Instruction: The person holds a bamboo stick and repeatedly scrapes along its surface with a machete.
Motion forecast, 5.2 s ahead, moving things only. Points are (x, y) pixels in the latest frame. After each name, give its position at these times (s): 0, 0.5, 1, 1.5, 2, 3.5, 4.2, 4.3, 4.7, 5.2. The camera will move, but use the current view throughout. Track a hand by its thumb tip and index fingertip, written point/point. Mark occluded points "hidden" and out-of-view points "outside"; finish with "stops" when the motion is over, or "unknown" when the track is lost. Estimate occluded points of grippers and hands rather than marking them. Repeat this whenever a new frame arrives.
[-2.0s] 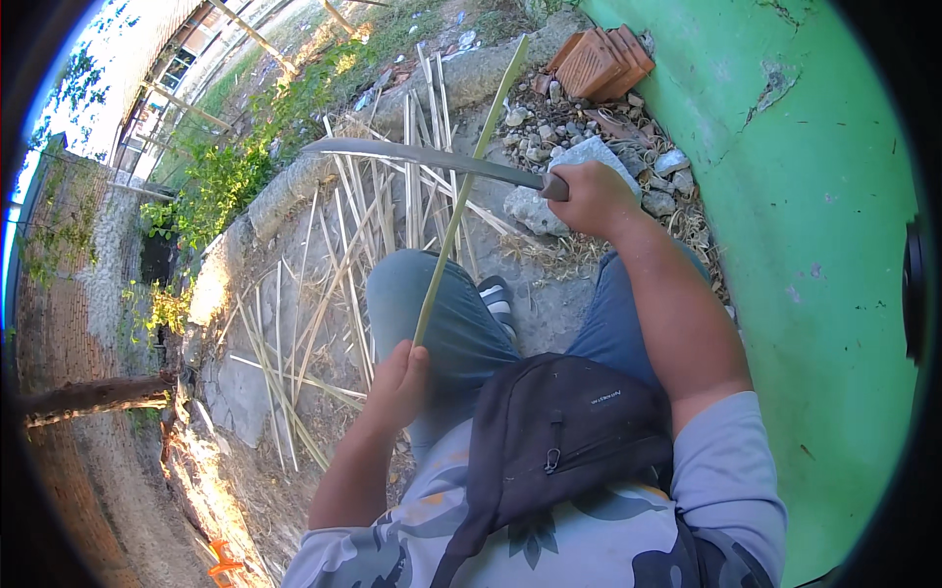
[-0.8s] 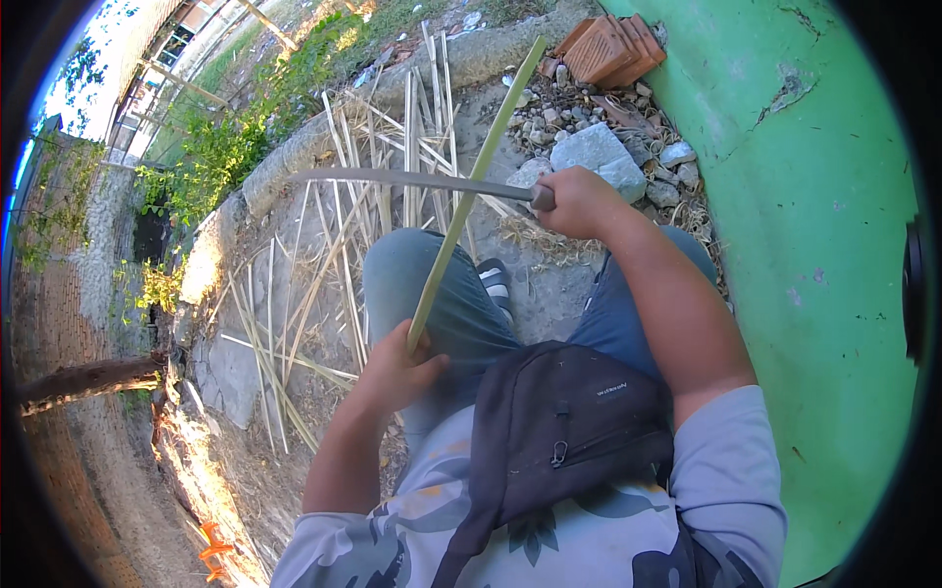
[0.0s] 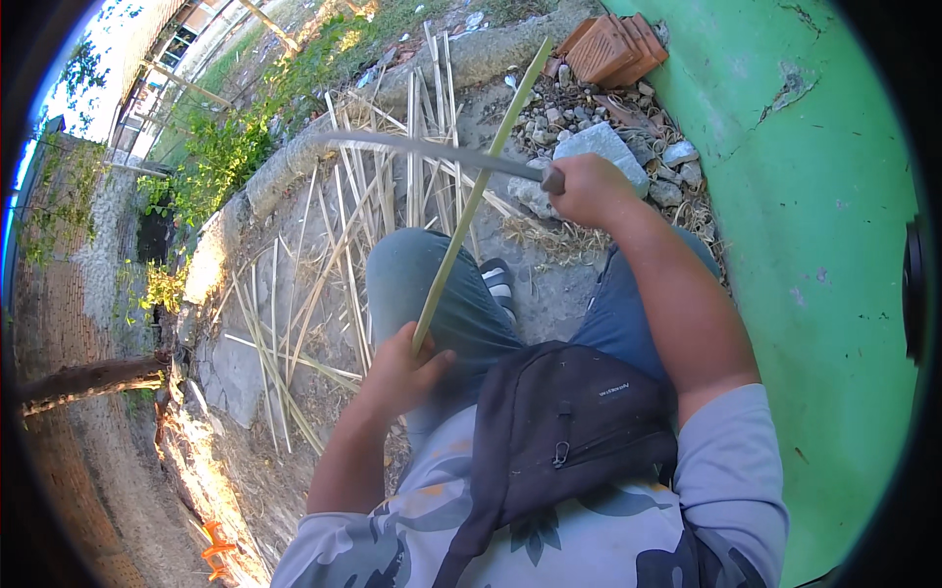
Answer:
long steel machete: (449, 153) (443, 156) (436, 178) (426, 192) (425, 205) (466, 132) (457, 153) (459, 181) (463, 167) (473, 131)
left hand: (452, 357)/(426, 348) (452, 355)/(426, 344) (467, 359)/(436, 346) (469, 361)/(445, 342) (468, 359)/(442, 345) stops
right hand: (551, 197)/(556, 188) (549, 198)/(552, 191) (548, 208)/(553, 197) (539, 214)/(545, 205) (545, 209)/(548, 200) (567, 175)/(577, 161) (569, 161)/(579, 158) (572, 160)/(580, 156) (578, 157)/(588, 156) (583, 163)/(591, 158)

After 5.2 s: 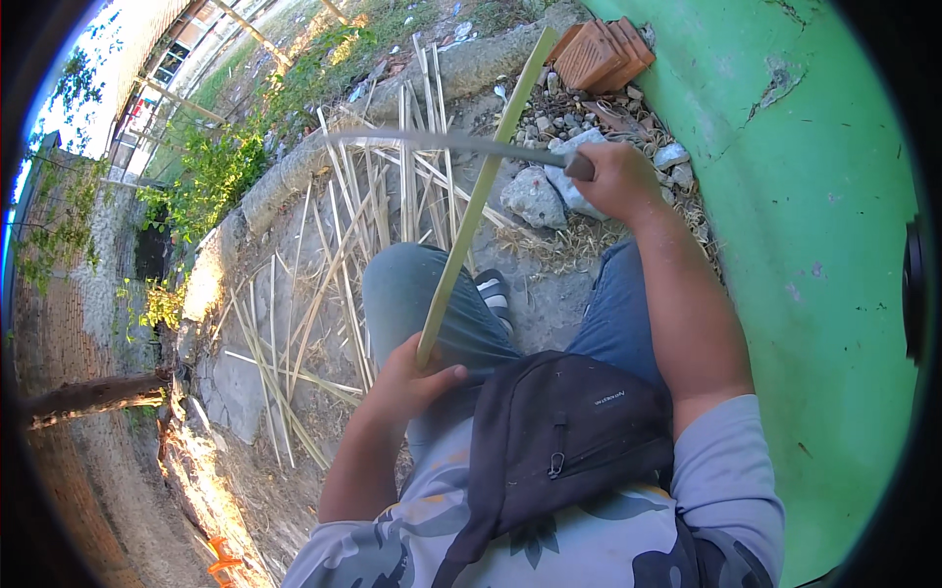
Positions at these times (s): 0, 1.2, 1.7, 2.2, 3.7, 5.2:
long steel machete: (465, 143) (446, 153) (443, 171) (446, 192) (447, 190) (461, 127)
long green bamboo strip: (473, 216) (470, 218) (472, 217) (477, 217) (477, 221) (453, 260)
left hand: (470, 369)/(436, 359) (470, 377)/(437, 358) (470, 377)/(437, 357) (467, 379)/(434, 361) (454, 388)/(431, 369) (438, 422)/(409, 404)
right hand: (576, 171)/(584, 165) (554, 181)/(560, 174) (557, 183)/(562, 177) (560, 186)/(563, 177) (564, 181)/(565, 173) (560, 174)/(566, 166)

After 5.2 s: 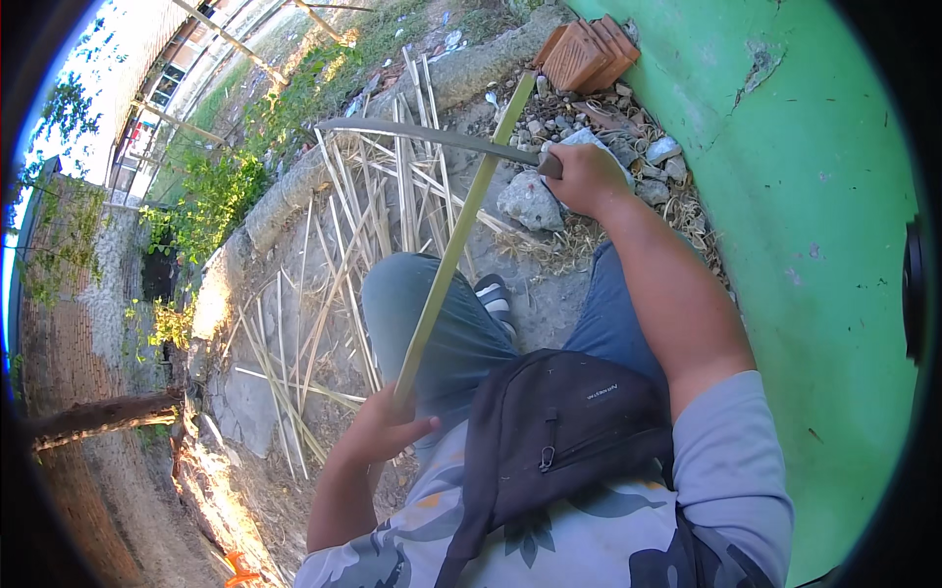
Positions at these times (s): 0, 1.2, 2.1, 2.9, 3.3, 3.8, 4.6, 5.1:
long steel machete: (447, 138) (433, 214) (437, 179) (420, 166) (408, 222) (416, 189) (411, 176) (412, 206)
long green bamboo strip: (447, 268) (433, 280) (427, 289) (434, 240) (446, 211) (451, 226) (434, 229) (442, 235)
left hand: (441, 425)/(412, 408) (421, 439)/(402, 423) (413, 449)/(395, 428) (390, 370)/(406, 383) (413, 300)/(428, 316) (423, 294)/(433, 314) (449, 299)/(433, 305) (471, 296)/(446, 288)
right hand: (547, 176)/(552, 168) (538, 191)/(540, 182) (544, 186)/(541, 178) (539, 183)/(547, 172) (530, 204)/(532, 191) (523, 198)/(528, 189) (527, 194)/(534, 184) (519, 212)/(527, 203)

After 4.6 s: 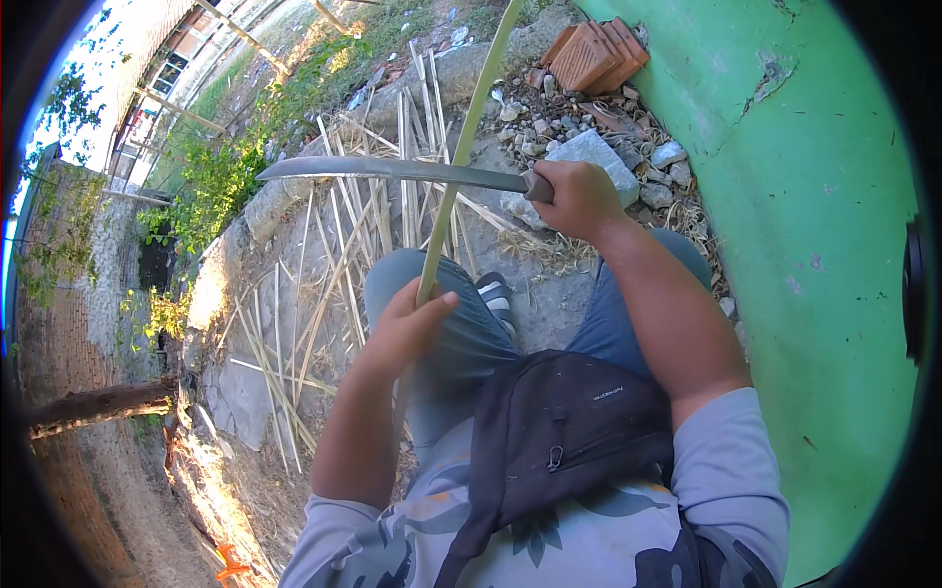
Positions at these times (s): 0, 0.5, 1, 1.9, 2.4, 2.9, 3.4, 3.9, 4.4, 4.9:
long steel machete: (418, 171) (417, 200) (414, 216) (416, 217) (424, 185) (430, 163) (443, 204) (464, 133) (480, 111) (463, 164)
long green bamboo strip: (440, 225) (448, 231) (449, 234) (457, 237) (455, 235) (456, 235) (461, 229) (466, 207) (493, 195) (485, 189)
left hand: (454, 296)/(437, 302) (474, 294)/(450, 286) (470, 300)/(453, 288) (467, 301)/(455, 287) (467, 301)/(455, 288) (470, 303)/(457, 290) (475, 299)/(463, 284) (483, 289)/(471, 273) (494, 298)/(479, 282) (486, 276)/(471, 263)
right hand: (535, 193)/(542, 183) (525, 210)/(534, 202) (520, 216)/(527, 207) (525, 211)/(528, 201) (531, 200)/(533, 191) (538, 191)/(545, 182) (558, 207)/(561, 196) (575, 200)/(594, 186) (567, 189)/(582, 178) (570, 184)/(579, 180)

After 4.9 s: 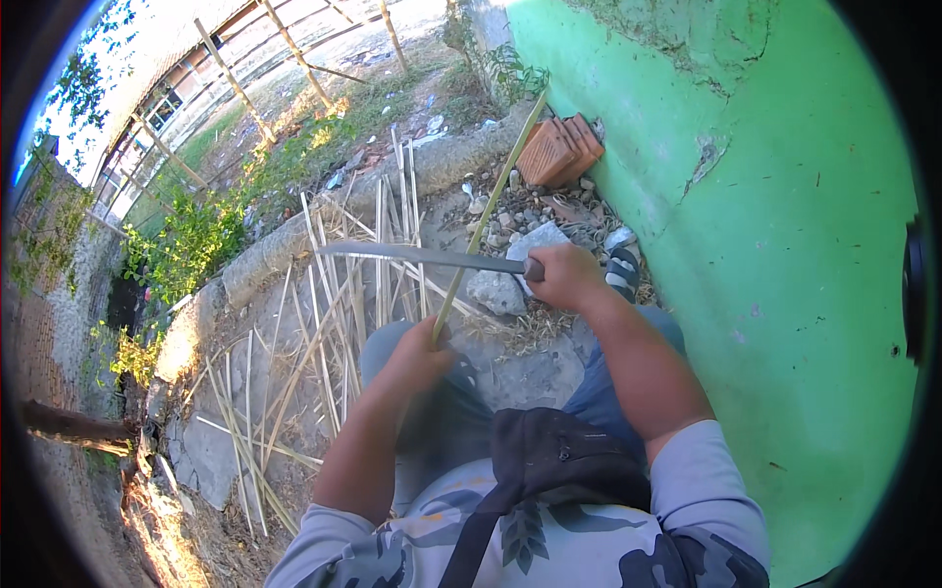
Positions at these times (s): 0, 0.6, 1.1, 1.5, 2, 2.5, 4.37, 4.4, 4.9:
long steel machete: (439, 257) (426, 249) (412, 285) (410, 280) (409, 277) (406, 289) (417, 267) (424, 246) (454, 201)
long green bamboo strip: (456, 279) (446, 279) (431, 289) (432, 291) (438, 296) (435, 299) (446, 305) stops
left hand: (455, 353)/(443, 342) (448, 356)/(431, 346) (444, 358)/(426, 349) (439, 362)/(424, 348) (442, 363)/(429, 348) (441, 367)/(427, 351) (449, 364)/(432, 351) stops
right hand: (527, 274)/(534, 270) (509, 271)/(517, 264) (507, 281)/(511, 276) (503, 283)/(505, 274) (504, 274)/(511, 267) (501, 279)/(504, 273) (508, 275)/(511, 268) (511, 272)/(514, 265) (521, 254)/(524, 250)

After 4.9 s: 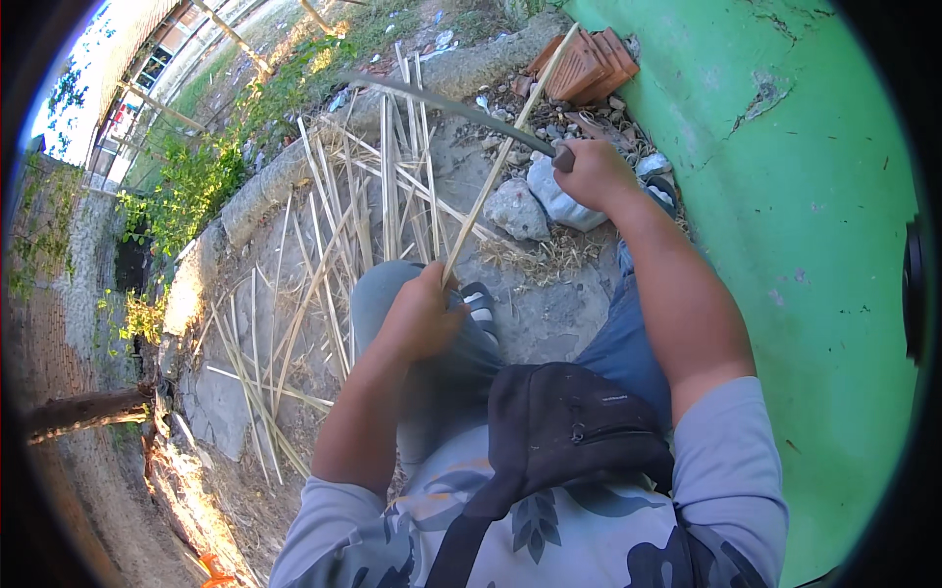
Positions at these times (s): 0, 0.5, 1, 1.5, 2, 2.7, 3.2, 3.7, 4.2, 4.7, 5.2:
long steel machete: (468, 112) (483, 87) (422, 162) (420, 186) (398, 223) (414, 179) (416, 176) (418, 176) (432, 165) (434, 163) (414, 183)
long green bamboo strip: (465, 231) (460, 231) (451, 225) (454, 227) (448, 222) (447, 224) (455, 226) (451, 223) stops
left hand: (465, 310)/(447, 291) (462, 315)/(446, 293) (459, 317)/(443, 304) (470, 318)/(446, 301) (470, 318)/(444, 303) (465, 318)/(441, 298) (472, 320)/(446, 300) (466, 317)/(442, 299) (472, 318)/(444, 300) (470, 316)/(446, 302) (454, 338)/(431, 321)
right hand: (550, 176)/(553, 171) (554, 169)/(560, 164) (532, 191)/(536, 183) (530, 205)/(532, 200) (513, 214)/(516, 209) (526, 198)/(526, 190) (526, 195)/(531, 186) (529, 195)/(530, 187) (543, 191)/(546, 183) (547, 182)/(547, 174) (528, 188)/(535, 186)

